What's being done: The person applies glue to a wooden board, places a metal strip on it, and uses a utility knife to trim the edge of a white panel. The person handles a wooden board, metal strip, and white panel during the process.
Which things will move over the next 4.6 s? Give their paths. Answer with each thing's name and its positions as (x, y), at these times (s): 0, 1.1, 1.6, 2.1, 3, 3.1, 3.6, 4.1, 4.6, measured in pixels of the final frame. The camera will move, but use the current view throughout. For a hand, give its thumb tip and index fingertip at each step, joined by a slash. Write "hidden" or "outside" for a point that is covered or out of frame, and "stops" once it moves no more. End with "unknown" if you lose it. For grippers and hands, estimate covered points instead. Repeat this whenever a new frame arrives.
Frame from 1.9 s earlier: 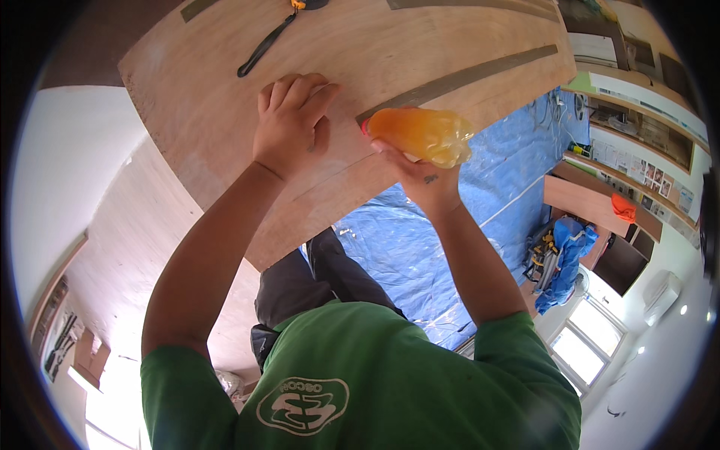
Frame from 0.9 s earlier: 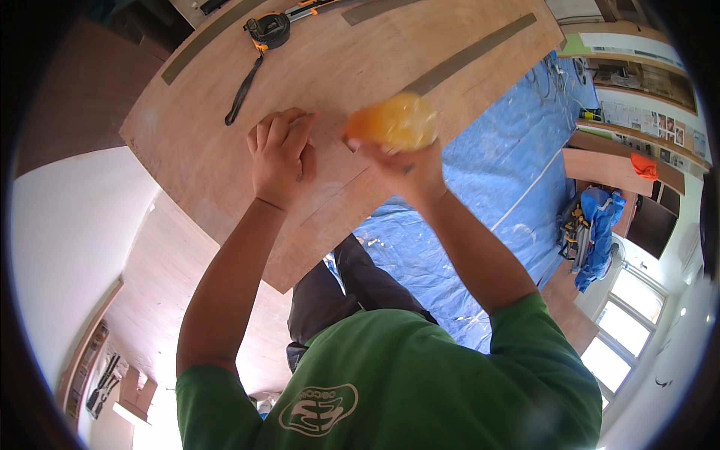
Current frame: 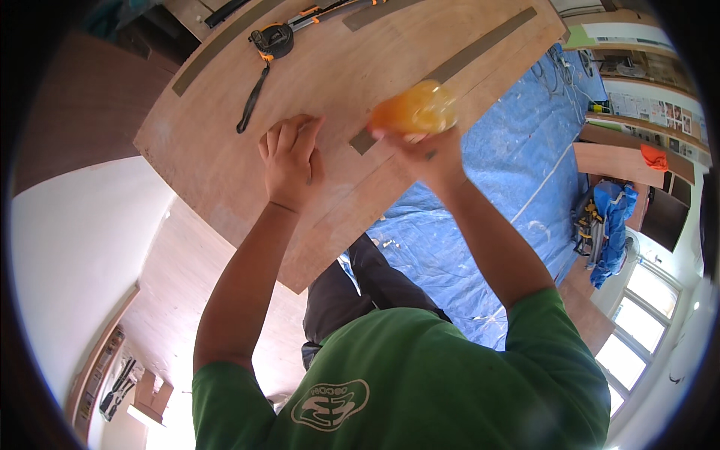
amber glue bottle with red cap: (414, 112) (428, 84) (438, 94) (466, 187) (468, 273) (471, 267) (540, 159) (506, 48) (489, 46)
left hand: (308, 145)/(321, 119) (305, 147)/(315, 122) (305, 147)/(314, 120) (296, 138)/(298, 111) unknown
right hand: (376, 135)/(389, 122) (401, 103)/(411, 92) (405, 112)/(414, 101) (478, 185)/(449, 180) (468, 267)/(460, 274) (474, 259)/(463, 264) (533, 163)/(528, 144) (483, 48)/(486, 45) (466, 52)/(470, 52)

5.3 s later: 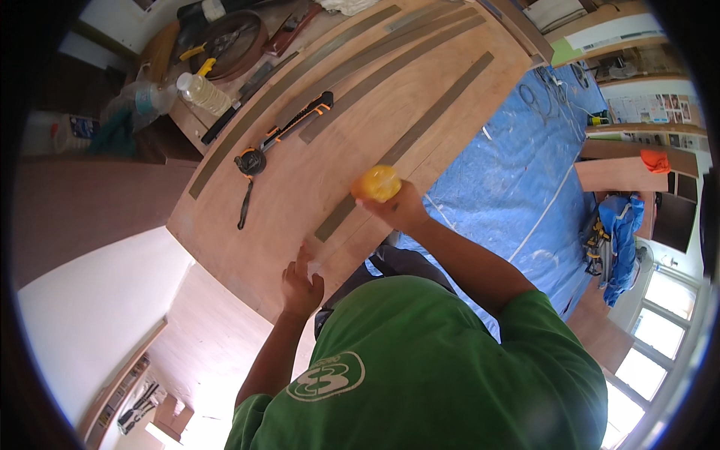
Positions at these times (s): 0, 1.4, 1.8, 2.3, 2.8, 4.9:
amber glue bottle with red cap: (378, 184) (497, 149) (528, 69) (522, 48) stops
left hand: (312, 276)/(306, 247) (287, 253)/(277, 234) (337, 228)/(325, 216) (390, 247)/(375, 239) (392, 237)/(377, 227) (309, 241)/(295, 243)
right hand: (360, 201)/(365, 188) (486, 137)/(478, 151) (514, 57)/(517, 72) (509, 35)/(514, 46) (503, 32)/(511, 48) (488, 70)/(484, 63)

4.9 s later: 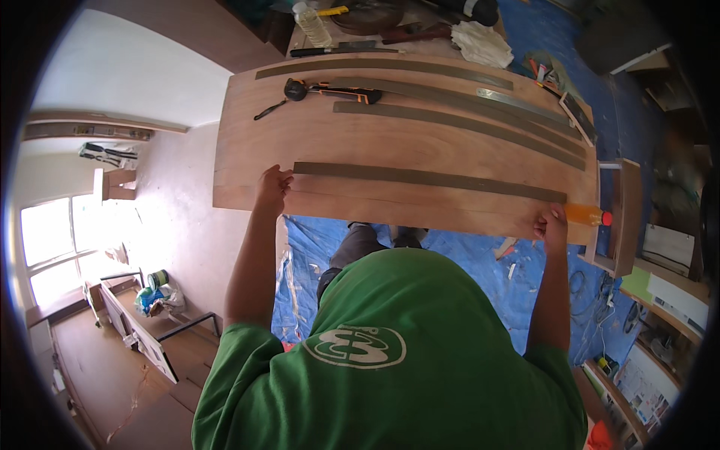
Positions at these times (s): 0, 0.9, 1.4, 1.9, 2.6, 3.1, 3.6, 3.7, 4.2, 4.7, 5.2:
long gray-brown edging strip: (433, 179) (438, 170) (429, 133) (397, 60) (381, 78) (384, 82) (386, 83) (387, 83) (393, 85) (388, 84) (412, 83)
left hand: (281, 167)/(278, 162) (257, 156)/(265, 130) (241, 121)/(255, 100) (237, 61)/(249, 54) (246, 85)/(254, 84) (245, 89)/(254, 88) (245, 90)/(254, 89) (244, 90)/(254, 90) (246, 92)/(255, 90) (248, 93)/(253, 91) (262, 105)/(261, 111)
right hand: (544, 207)/(549, 201) (447, 181)/(449, 160) (460, 153)/(461, 138) (431, 74)/(428, 61) (392, 81)/(391, 74) (386, 82)/(387, 75) (405, 77)/(406, 74) (405, 78)/(407, 76) (412, 80)/(412, 73) (416, 78)/(413, 70) (453, 232)/(455, 242)

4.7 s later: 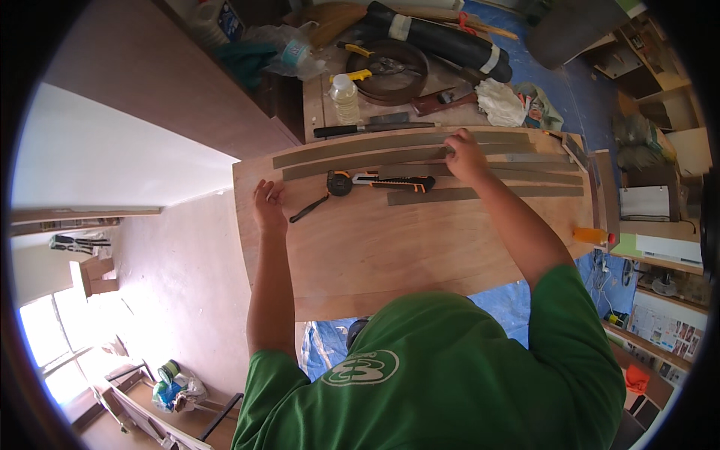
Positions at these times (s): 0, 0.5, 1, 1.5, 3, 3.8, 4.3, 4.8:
long gray-brown edging strip: (409, 154) (434, 150) (434, 150) (434, 150) hidden hidden hidden hidden
left hand: (261, 185)/(263, 179) (295, 205)/(295, 213) (426, 264)/(419, 273) (376, 288)/(369, 291) (542, 341)/(542, 333) (496, 376)/(497, 370) (480, 421)/(480, 418) (471, 434)/(475, 427)
right hand: (451, 154)/(447, 145) (501, 286)/(503, 292) (480, 338)/(479, 352) (479, 360)/(474, 366) (408, 398)/(399, 394) (361, 409)/(357, 403) (360, 442)/(356, 438) outside

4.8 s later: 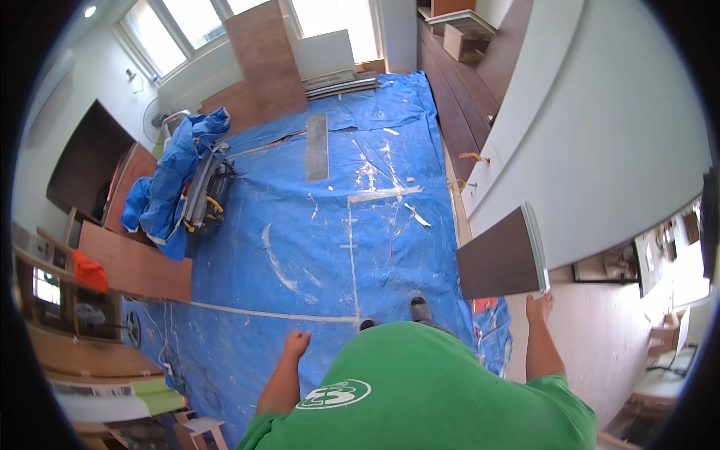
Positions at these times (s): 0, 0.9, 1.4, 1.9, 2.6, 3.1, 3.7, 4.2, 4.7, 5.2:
dark wooden panel with metal end trim: (501, 259) (492, 256) (479, 247) (454, 265) (319, 385) (277, 415) outside outside outside outside
left hand: (310, 332)/(307, 343) (348, 352)/(344, 359) (364, 391)/(363, 399) (386, 421)/(391, 426) (301, 437)/(277, 436) outside outside unknown
right hand: (528, 296)/(546, 291) (520, 280)/(530, 269) (493, 244)/(498, 238) (465, 270)/(469, 262) (325, 425)/(314, 419) (218, 390)/(206, 382) outside outside outside outside

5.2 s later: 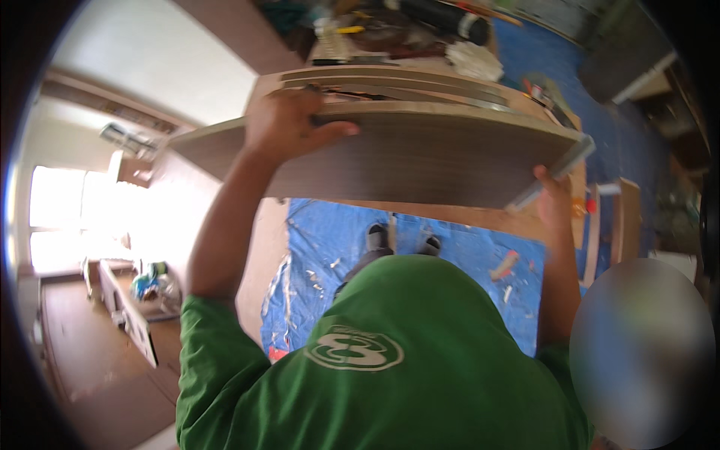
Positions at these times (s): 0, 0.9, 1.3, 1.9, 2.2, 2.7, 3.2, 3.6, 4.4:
dark wooden panel with metal end trim: (394, 155) (402, 161) (418, 164) (425, 148) (426, 152) (431, 158) (431, 157) (432, 157) (442, 160)
left hand: (343, 138)/(303, 126) (359, 176)/(319, 149) (358, 165)/(329, 143) (362, 130)/(332, 113) (364, 142)/(366, 109) (509, 193)/(527, 144) (543, 191)/(572, 158) (520, 185)/(549, 159) (548, 177)/(564, 168)
right hand: (539, 169)/(544, 147) (573, 189)/(558, 180) (555, 188)/(550, 176) (564, 164)/(553, 153) (556, 166)/(573, 139) (547, 170)/(594, 144) (541, 170)/(572, 150) stops

